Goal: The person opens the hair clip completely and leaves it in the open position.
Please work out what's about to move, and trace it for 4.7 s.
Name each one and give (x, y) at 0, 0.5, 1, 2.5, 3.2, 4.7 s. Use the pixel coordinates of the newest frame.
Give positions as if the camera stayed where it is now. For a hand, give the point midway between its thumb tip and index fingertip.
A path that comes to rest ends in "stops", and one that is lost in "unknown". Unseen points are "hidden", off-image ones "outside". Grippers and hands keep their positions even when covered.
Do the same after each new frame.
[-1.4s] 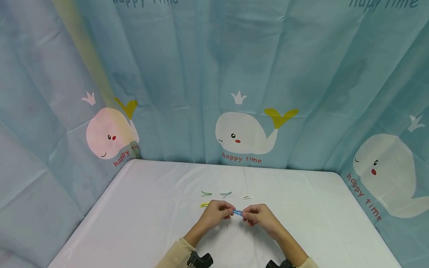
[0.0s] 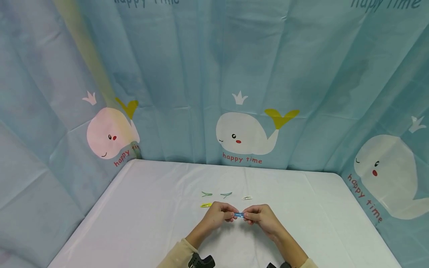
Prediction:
blue hair clip: (239, 214) (239, 215) (238, 211) (241, 207) (244, 204) (248, 210)
right hand: (239, 217) (237, 216) (237, 213) (241, 208) (244, 205) (248, 210)

